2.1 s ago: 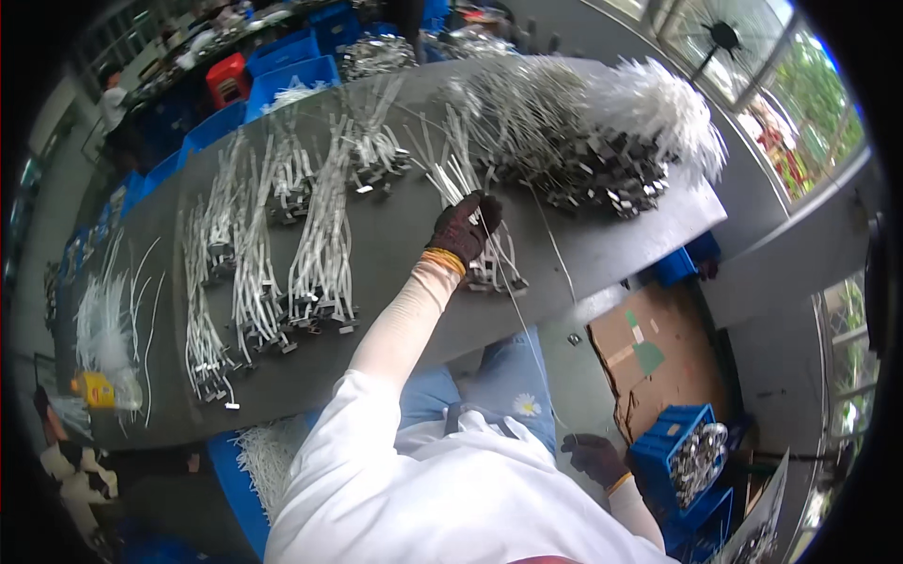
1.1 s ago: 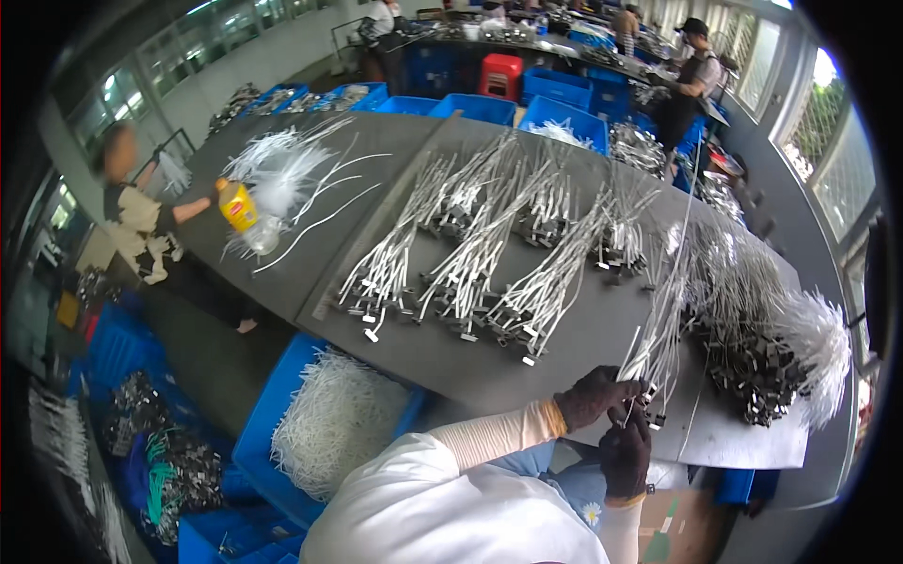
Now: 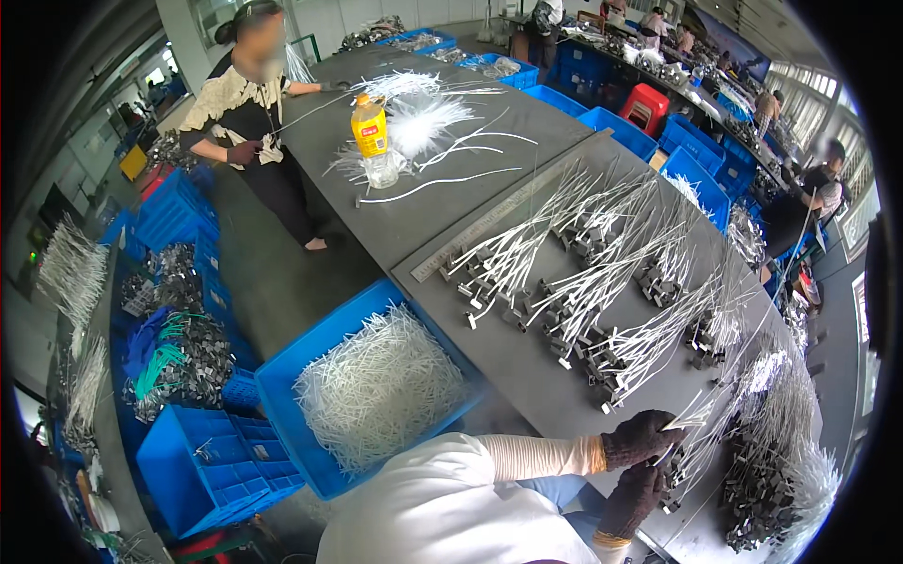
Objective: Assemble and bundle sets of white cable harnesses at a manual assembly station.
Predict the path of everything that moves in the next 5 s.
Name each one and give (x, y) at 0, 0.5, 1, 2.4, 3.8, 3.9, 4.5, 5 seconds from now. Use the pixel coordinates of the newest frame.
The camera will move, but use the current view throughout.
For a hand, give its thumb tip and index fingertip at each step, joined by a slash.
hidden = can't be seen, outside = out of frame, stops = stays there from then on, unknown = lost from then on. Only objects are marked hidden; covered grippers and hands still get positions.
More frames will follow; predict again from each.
bunch of short white sleeves: (686, 420) (686, 426) (686, 430) (728, 390) (706, 482) (695, 501) (695, 426) (700, 424)
white wire with metal clip: (748, 352) (733, 370) (709, 442) hidden hidden hidden hidden hidden
white wire with metal clip: hidden hidden hidden (659, 522) (731, 446) (736, 446) hidden hidden
left hand: (681, 432)/(679, 426) (680, 444)/(669, 446) (633, 462)/(628, 464) (727, 411)/(730, 412) (688, 511)/(688, 512) (685, 518)/(684, 522) (692, 445)/(682, 452) (697, 446)/(692, 451)
right hand: (650, 468)/(650, 458) (648, 477)/(648, 468) (686, 491)/(693, 484) outside (657, 531)/(658, 519) (671, 526)/(671, 512) (717, 463)/(717, 462) (715, 457)/(712, 455)

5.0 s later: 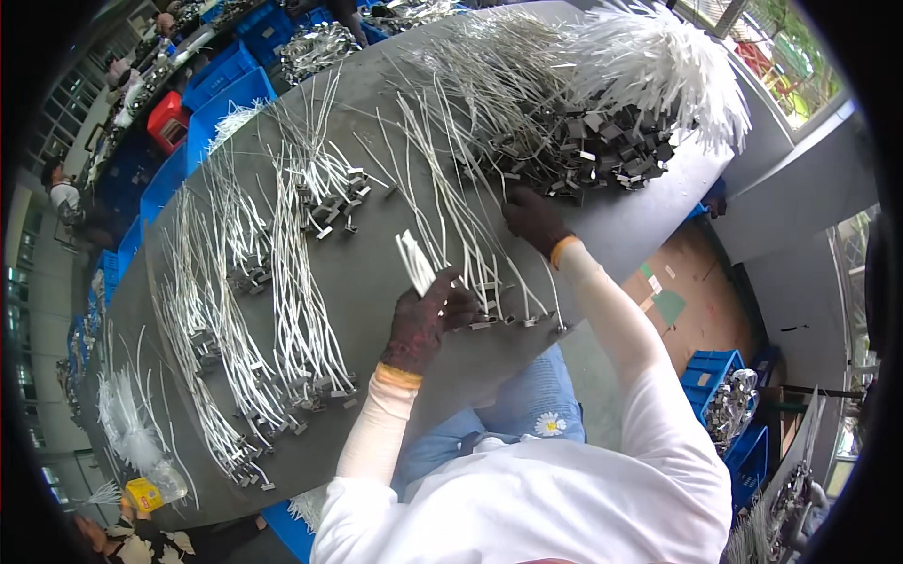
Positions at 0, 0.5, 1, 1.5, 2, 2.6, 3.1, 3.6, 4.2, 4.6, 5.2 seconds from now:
bunch of short white sleeves: (418, 265) (577, 337) (573, 327) (391, 271) (560, 280) (471, 218) (398, 207) (365, 212) (384, 212) (501, 295) (464, 284)
white wire with metal clip: hidden (515, 184) (553, 315) (521, 161) (515, 230) stops
white wire with metal clip: hidden hidden hidden hidden hidden (603, 316) (624, 297) (553, 350) (553, 354) (464, 249) (455, 289)
left hand: (445, 279)/(457, 277) (559, 319)/(565, 308) (552, 314)/(558, 303) (421, 279)/(433, 275) (545, 288)/(542, 283) (499, 223)/(498, 216) (430, 214)/(442, 202) (400, 203)/(412, 197) (407, 210)/(423, 200) (527, 311)/(552, 318) (489, 303)/(507, 304)
right hand: (502, 206)/(500, 204) (531, 225)/(529, 217) (589, 368)/(585, 358) (533, 238)/(532, 228) (552, 247)/(558, 242) (636, 447)/(633, 435) (645, 462)/(638, 457) (614, 468)/(605, 464) (619, 471)/(610, 466) (555, 425)/(546, 412) (525, 406)/(512, 383)

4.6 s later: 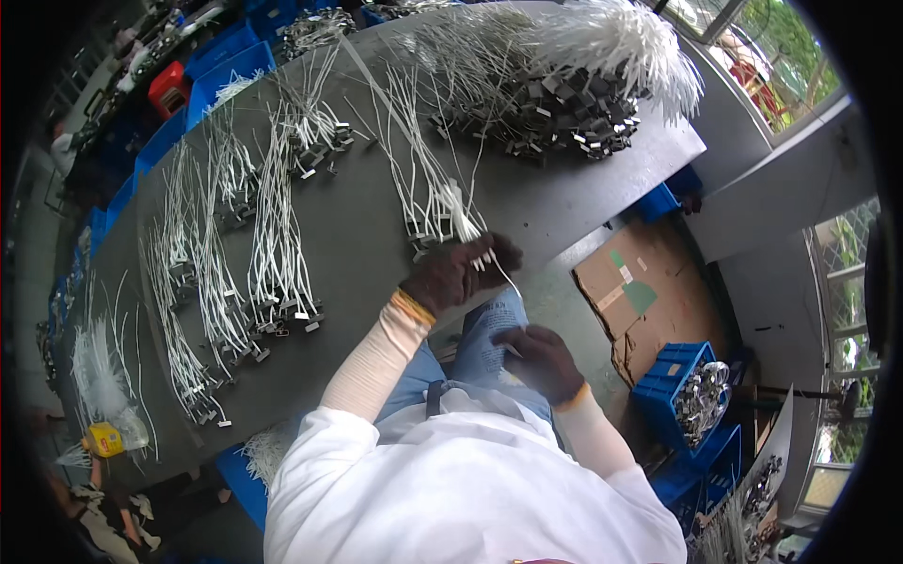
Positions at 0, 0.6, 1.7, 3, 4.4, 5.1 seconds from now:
bunch of short white sleeves: (461, 219) (429, 207) (386, 204) (478, 182) (481, 232) (386, 199)
white wire with metal clip: (430, 176) (419, 209) (425, 157) hidden hidden hidden
white wire with metal clip: hidden hidden hidden (502, 216) (453, 176) hidden
left hand: (484, 232)/(508, 245) (450, 224)/(467, 231) (397, 217)/(397, 219) (504, 207)/(507, 195) (501, 254)/(517, 255) (407, 205)/(421, 212)
right hand: (512, 359)/(503, 342) (480, 327)/(469, 307) (438, 171)/(443, 165) (532, 326)/(533, 314) (511, 319)/(503, 297) (497, 172)/(496, 156)

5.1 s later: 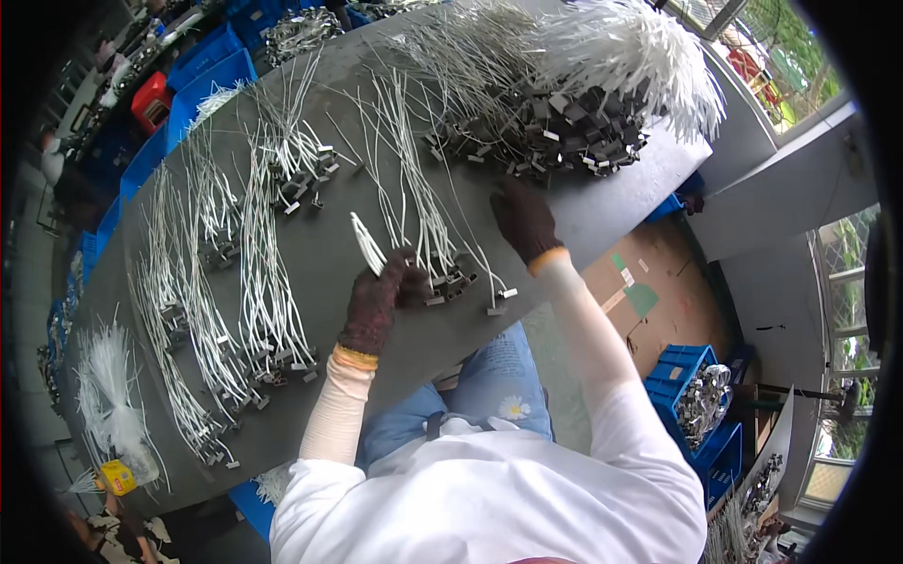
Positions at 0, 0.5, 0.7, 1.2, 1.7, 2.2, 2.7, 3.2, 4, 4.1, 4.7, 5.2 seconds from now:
bunch of short white sleeves: (370, 247) (415, 246) (469, 239) (440, 195) (427, 198) (489, 294) (429, 252) (429, 241) (480, 196) (472, 182) (409, 177) (411, 178)
white wire with metal clip: hidden (475, 135) (499, 191) (537, 321) (531, 320) (458, 205) (450, 215) hidden hidden hidden hidden hidden
white wire with metal clip: hidden hidden hidden hidden hidden hidden hidden (500, 113) (534, 288) (544, 308) (525, 327) (523, 324)
left hand: (393, 254)/(410, 255) (441, 260)/(462, 261) (488, 262)/(505, 259) (467, 206)/(484, 194) (445, 201)/(463, 195) (513, 321)/(522, 309) (439, 261)/(441, 259) (451, 251)/(468, 254) (501, 220)/(511, 212) (498, 220)/(508, 189) (429, 174)/(450, 173) (434, 182)/(454, 178)
right hand: (490, 199)/(488, 179) (504, 190)/(504, 183) (542, 285)/(541, 274) (590, 462)/(581, 452) (595, 453)/(585, 445) (523, 340)/(510, 325) (505, 252)/(499, 237) (525, 177)/(519, 151) (588, 407)/(577, 414) (595, 431)/(584, 436) (592, 441)/(587, 444) (595, 439)/(589, 442)

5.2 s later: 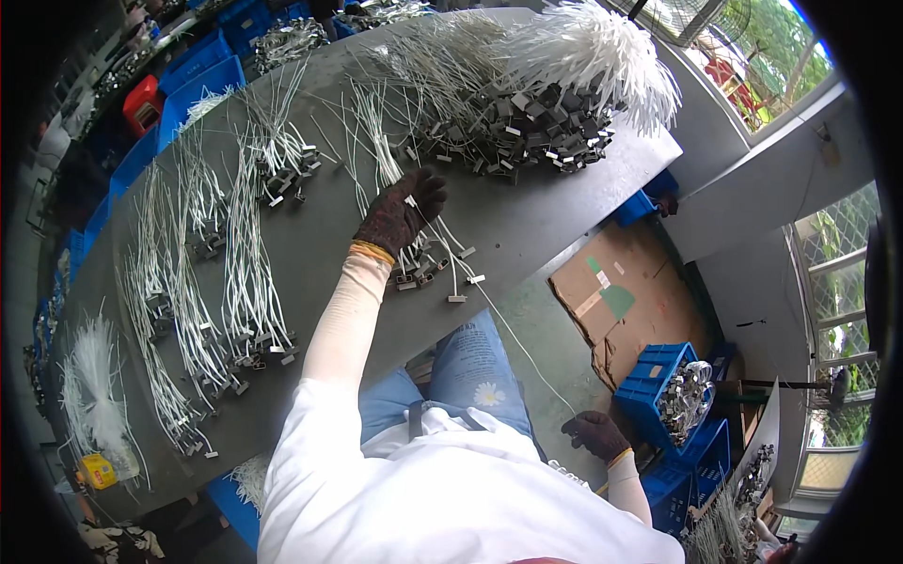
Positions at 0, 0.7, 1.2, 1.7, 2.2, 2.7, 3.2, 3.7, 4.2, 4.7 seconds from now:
bunch of short white sleeves: (389, 171) (425, 196) (419, 219) (375, 226) (491, 223) (403, 174) (405, 174) (419, 241) (356, 235) (431, 221)
white wire with metal clip: (494, 307) (473, 284) (402, 187) hidden hidden hidden hidden hidden hidden hidden
white wire with metal clip: hidden hidden hidden (479, 115) (525, 236) (506, 310) (505, 309) (420, 197) hidden hidden
left hand: (410, 174)/(429, 171) (446, 217)/(466, 215) (441, 241)/(463, 238) (400, 237)/(418, 247) (508, 243)/(516, 241) (423, 174)/(445, 172) (422, 184)/(450, 186) (468, 258)/(486, 254) (387, 229)/(396, 235) (458, 233)/(473, 239)
right hand: (572, 426)/(567, 430) (536, 396)/(529, 389) (469, 302)/(474, 268) (489, 172)/(498, 162) (554, 358)/(549, 348) (569, 430)/(563, 432) (572, 427)/(567, 429) (492, 308)/(485, 290) (484, 215)/(490, 193) (497, 240)/(504, 226)

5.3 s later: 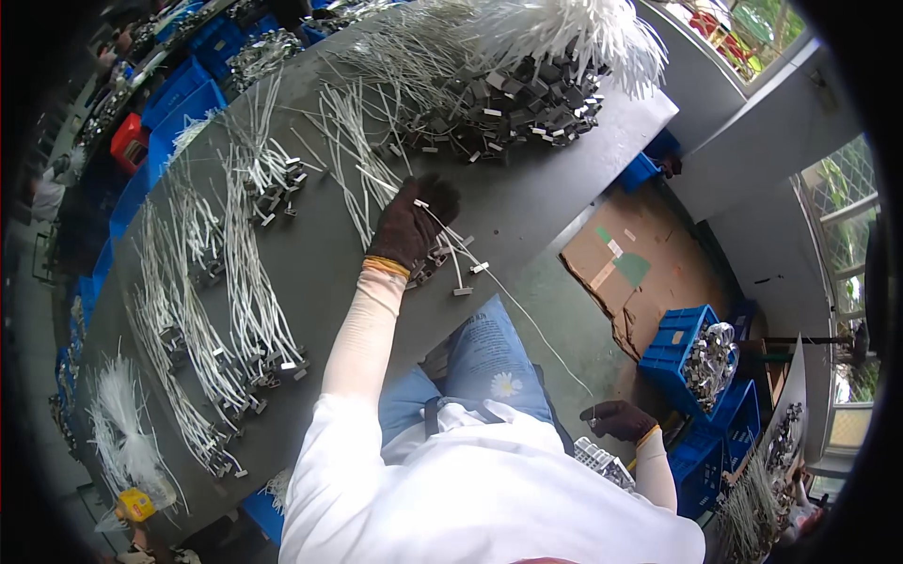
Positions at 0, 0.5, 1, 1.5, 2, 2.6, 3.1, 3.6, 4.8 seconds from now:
bunch of short white sleeves: (381, 183) (349, 183) (440, 226) hidden hidden hidden hidden hidden hidden
white wire with metal clip: (508, 293) (502, 295) (447, 240) (396, 192) hidden hidden hidden hidden hidden
white wire with metal clip: hidden hidden hidden hidden (451, 105) (531, 252) (504, 287) (501, 285) (365, 156)
left hand: (411, 178)/(434, 177) (381, 180)/(409, 173) (472, 244)/(493, 247) (457, 275)/(472, 261) (416, 237)/(434, 248) (464, 181)/(488, 181) (381, 176)/(406, 170) (411, 191)/(441, 193) (424, 224)/(426, 216)
right hand: (596, 429)/(585, 419) (601, 421)/(592, 410) (533, 357)/(524, 341) (465, 282)/(459, 246) (470, 156)/(471, 143) (583, 398)/(575, 386) (594, 415)/(583, 400) (587, 408)/(575, 392) (446, 306)/(453, 260)

